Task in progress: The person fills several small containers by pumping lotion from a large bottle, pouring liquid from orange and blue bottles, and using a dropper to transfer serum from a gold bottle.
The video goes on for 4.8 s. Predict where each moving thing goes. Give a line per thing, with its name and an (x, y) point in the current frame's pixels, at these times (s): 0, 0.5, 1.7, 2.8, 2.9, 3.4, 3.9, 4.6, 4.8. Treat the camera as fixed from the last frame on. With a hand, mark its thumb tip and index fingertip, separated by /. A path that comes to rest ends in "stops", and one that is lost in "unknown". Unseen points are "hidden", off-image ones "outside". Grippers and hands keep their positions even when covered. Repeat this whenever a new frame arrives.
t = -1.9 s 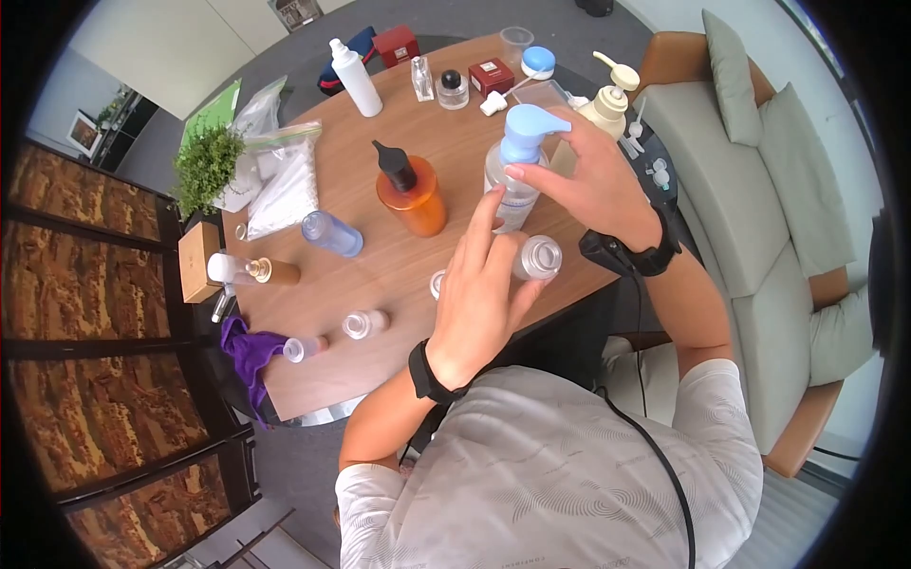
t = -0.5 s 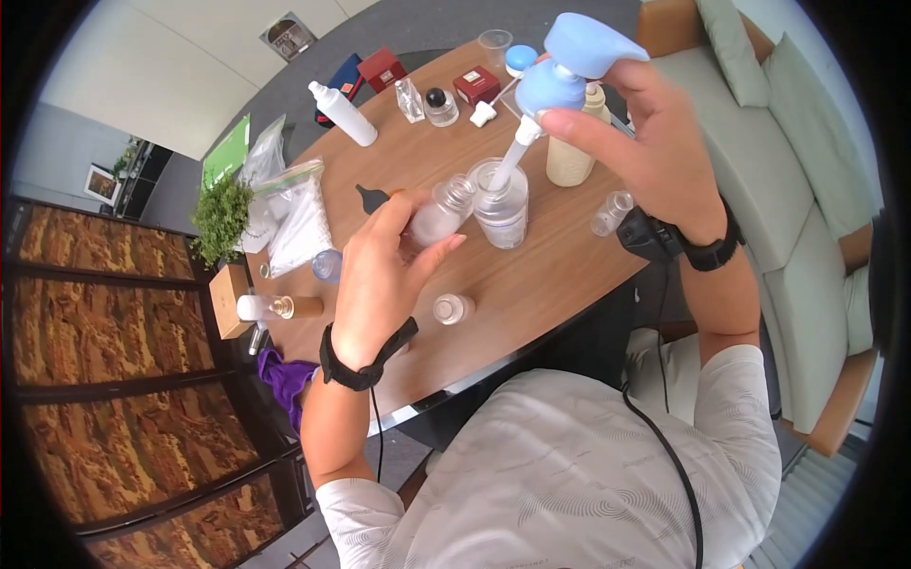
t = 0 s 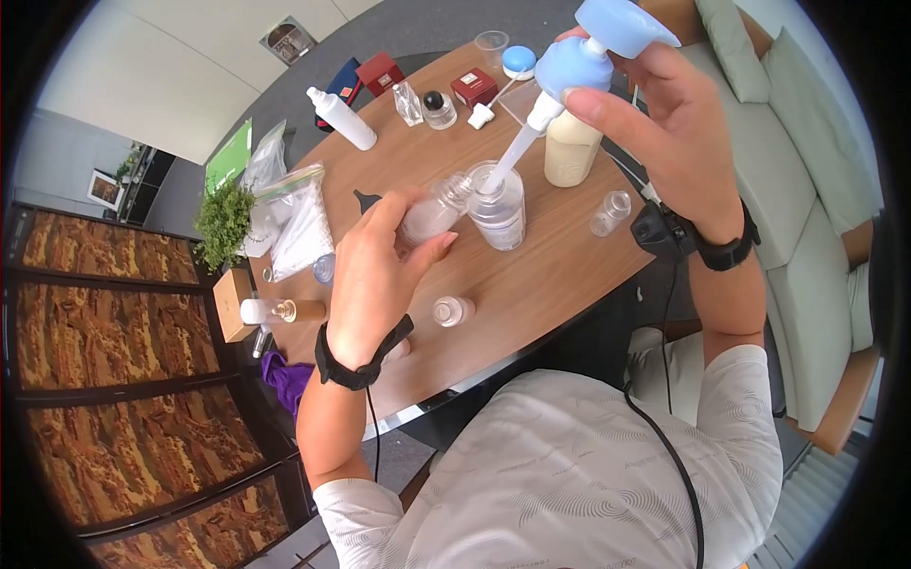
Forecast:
light blue pump head with tube: (584, 60) (595, 57) (608, 42) (607, 41) (607, 41) (609, 41) (610, 43) (604, 45) (602, 44)
left hand: (446, 242)/(420, 202) (446, 237)/(424, 193) (443, 236)/(427, 184) stops
right hand: (580, 107)/(572, 37) (591, 104)/(583, 29) (590, 95)/(588, 29) (595, 93)/(588, 34) (596, 92)/(586, 33) (589, 94)/(586, 32) (592, 98)/(589, 40) (591, 102)/(594, 53) (592, 104)/(592, 52)

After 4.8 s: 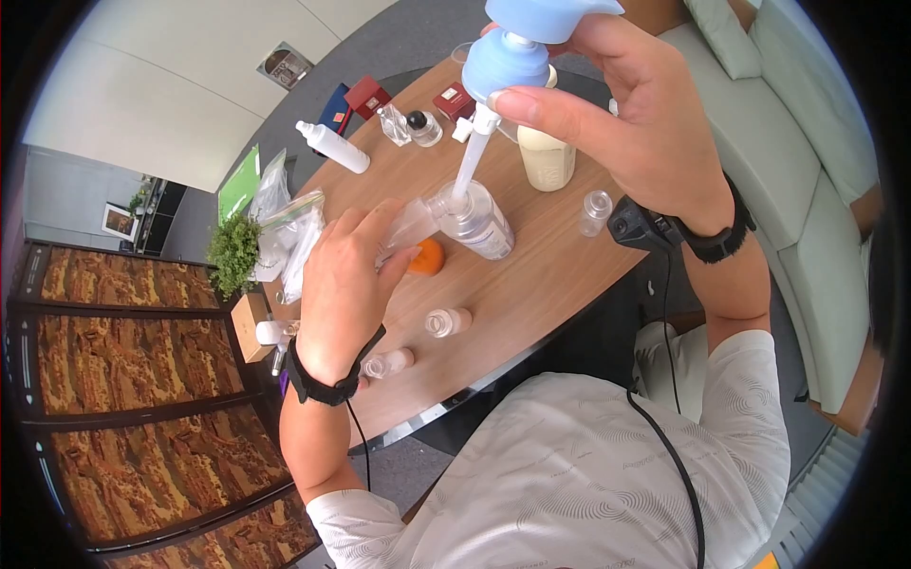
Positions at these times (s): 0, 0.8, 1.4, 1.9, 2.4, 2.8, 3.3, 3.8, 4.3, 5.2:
light blue pump head with tube: (511, 57) (511, 52) (523, 43) (519, 50) (527, 48) (530, 53) (530, 57) (530, 58) (533, 57) (540, 55)
left hand: (408, 252)/(396, 204) (406, 252)/(396, 205) (405, 252)/(395, 206) (403, 253)/(396, 206) (405, 252)/(398, 202) (405, 251)/(400, 200) (403, 250)/(399, 199) (404, 250)/(400, 199) (401, 248)/(403, 196) (400, 239)/(411, 185)
right hand: (504, 122)/(508, 66) (507, 118)/(508, 63) (512, 120)/(509, 37) (510, 125)/(509, 51) (521, 121)/(517, 51) (525, 121)/(526, 60) (522, 123)/(524, 60) (523, 125)/(520, 58) (525, 124)/(518, 57) (533, 121)/(525, 55)

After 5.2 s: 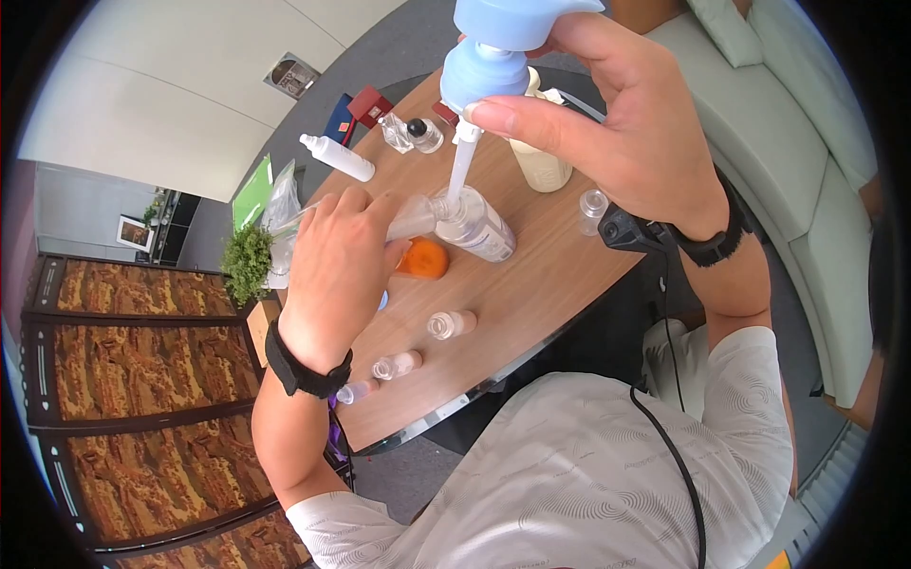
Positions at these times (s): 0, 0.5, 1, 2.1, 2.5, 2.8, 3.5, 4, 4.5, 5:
small clear bottle: (408, 218) (409, 215) (409, 214) (405, 217) (402, 231) (389, 252) (520, 291) (512, 271) stops
light blue pump head with tube: (488, 65) (491, 63) (495, 62) (483, 63) (456, 81) (423, 140) (424, 188) (436, 194) stops
left hand: (392, 246)/(399, 194) (390, 240)/(400, 190) (390, 241)/(401, 191) (394, 246)/(393, 197) (405, 254)/(390, 213) (416, 278)/(379, 235) (533, 302)/(511, 276) (527, 283)/(501, 257) (526, 299)/(487, 262) (464, 262)/(401, 210)
right hand: (483, 132)/(478, 66) (485, 129)/(481, 66) (482, 130)/(486, 64) (479, 125)/(474, 64) (458, 134)/(449, 76) (426, 187)/(428, 138) (440, 221)/(433, 187) (445, 226)/(440, 192) stops

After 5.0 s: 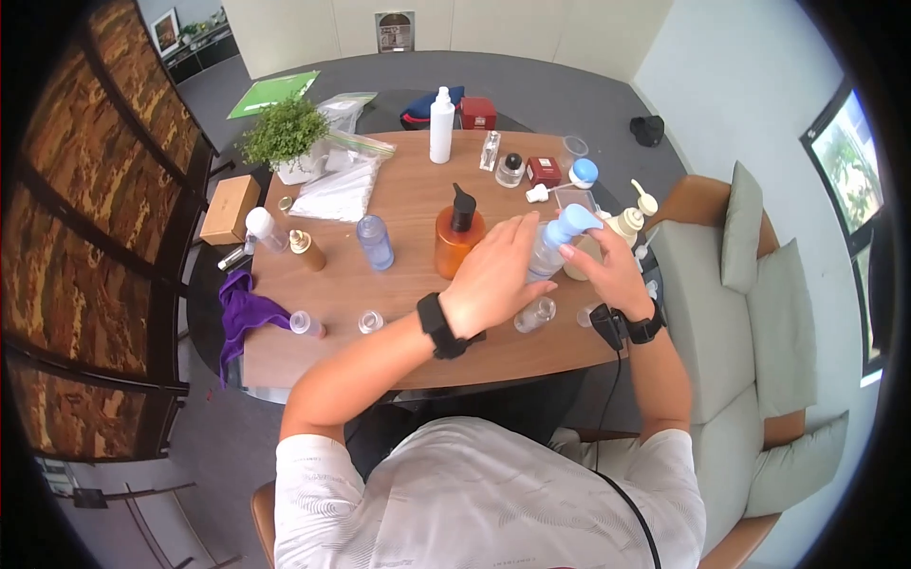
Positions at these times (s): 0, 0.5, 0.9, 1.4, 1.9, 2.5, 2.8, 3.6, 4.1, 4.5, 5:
light blue pump head with tube: (567, 226) (564, 227) (563, 219) (562, 209) (564, 206) (568, 202) (564, 206) (564, 206) (564, 204) stops
large clear labeled bottle: (545, 256) (540, 261) (539, 259) (535, 256) (535, 252) (535, 253) (529, 251) (529, 251) (530, 248) (524, 242) (490, 271)
left hand: (547, 282)/(538, 214) (555, 272)/(544, 221) (554, 265)/(548, 214) (553, 259)/(546, 208) (554, 254)/(544, 202) (558, 254)/(549, 199) (461, 233)/(452, 228) (452, 259)/(446, 219) (447, 263)/(441, 217) (450, 265)/(441, 211) (458, 273)/(447, 225)
right hand: (563, 252)/(562, 222) (556, 246)/(561, 214) (556, 243)/(559, 211) (552, 234)/(559, 204) (550, 229)/(556, 200) (550, 224)/(564, 205) (573, 240)/(586, 229) (543, 263)/(568, 262) (532, 258)/(555, 204) (546, 254)/(579, 203) (450, 240)/(470, 212)

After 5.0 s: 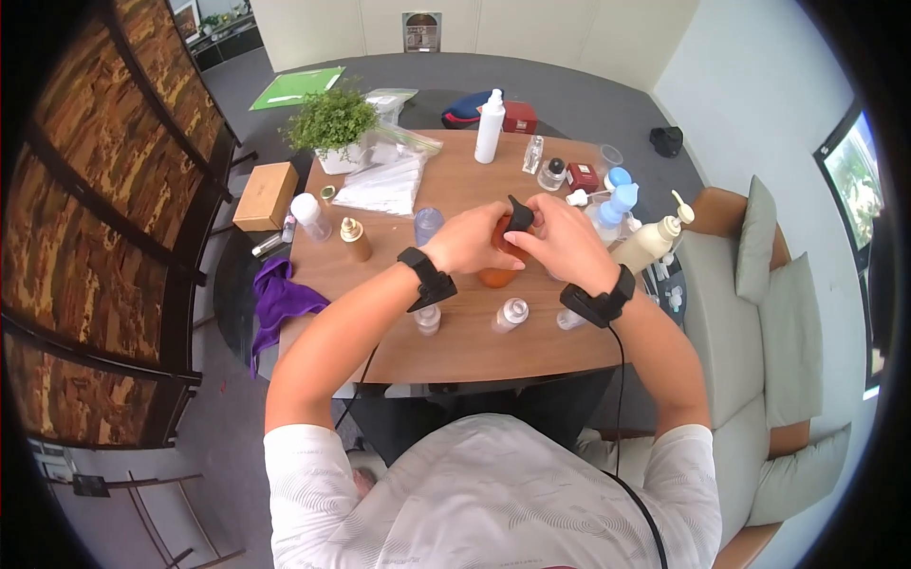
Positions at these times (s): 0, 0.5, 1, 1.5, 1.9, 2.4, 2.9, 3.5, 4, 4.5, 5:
black pump head with tube: (520, 218) (521, 222) (523, 224) (522, 222) (522, 222) (521, 219) (522, 222) (527, 222) (525, 218) (524, 218) (539, 195)
right hand: (516, 235)/(533, 211) (511, 238)/(516, 208) (519, 242)/(509, 203) (513, 237)/(516, 212) (515, 229)/(514, 197) (514, 231)/(521, 207) (518, 237)/(513, 204) (517, 238)/(517, 210) (520, 234)/(525, 203) (516, 235)/(523, 212) (529, 217)/(533, 179)

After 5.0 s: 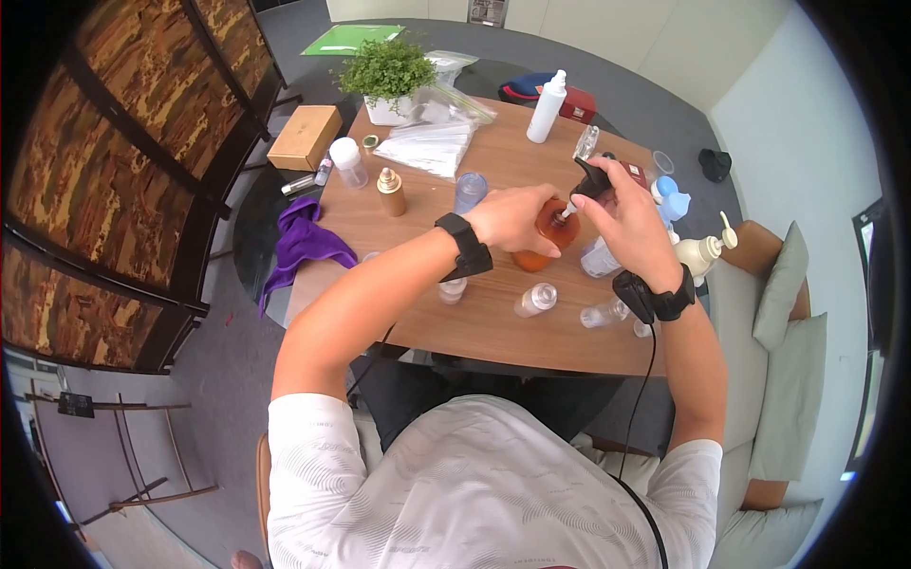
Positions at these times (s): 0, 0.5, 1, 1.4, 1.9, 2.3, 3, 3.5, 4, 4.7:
black pump head with tube: (591, 184) (610, 178) (608, 185) (609, 186) (621, 178) (630, 175) (631, 179) (641, 178) (660, 176) (666, 175)
small clear bottle with pinkish base: (537, 299) (537, 299) (537, 299) (537, 298) (547, 281) (528, 217) (529, 212) stops
left hand: (553, 256)/(554, 203) (545, 268)/(546, 204) (539, 316)/(524, 268) (542, 317)/(533, 287) (551, 311)/(544, 263) (521, 248)/(517, 205) (516, 237)/(518, 201) (514, 234)/(523, 197) (511, 230)/(526, 194) (509, 226)/(529, 193)
right hand: (579, 202)/(590, 165) (597, 197)/(609, 164) (597, 199)/(608, 167) (598, 202)/(607, 172) (609, 197)/(618, 170) (615, 194)/(627, 164) (620, 197)/(631, 166) (629, 195)/(642, 165) (645, 193)/(660, 160) (653, 192)/(668, 160)

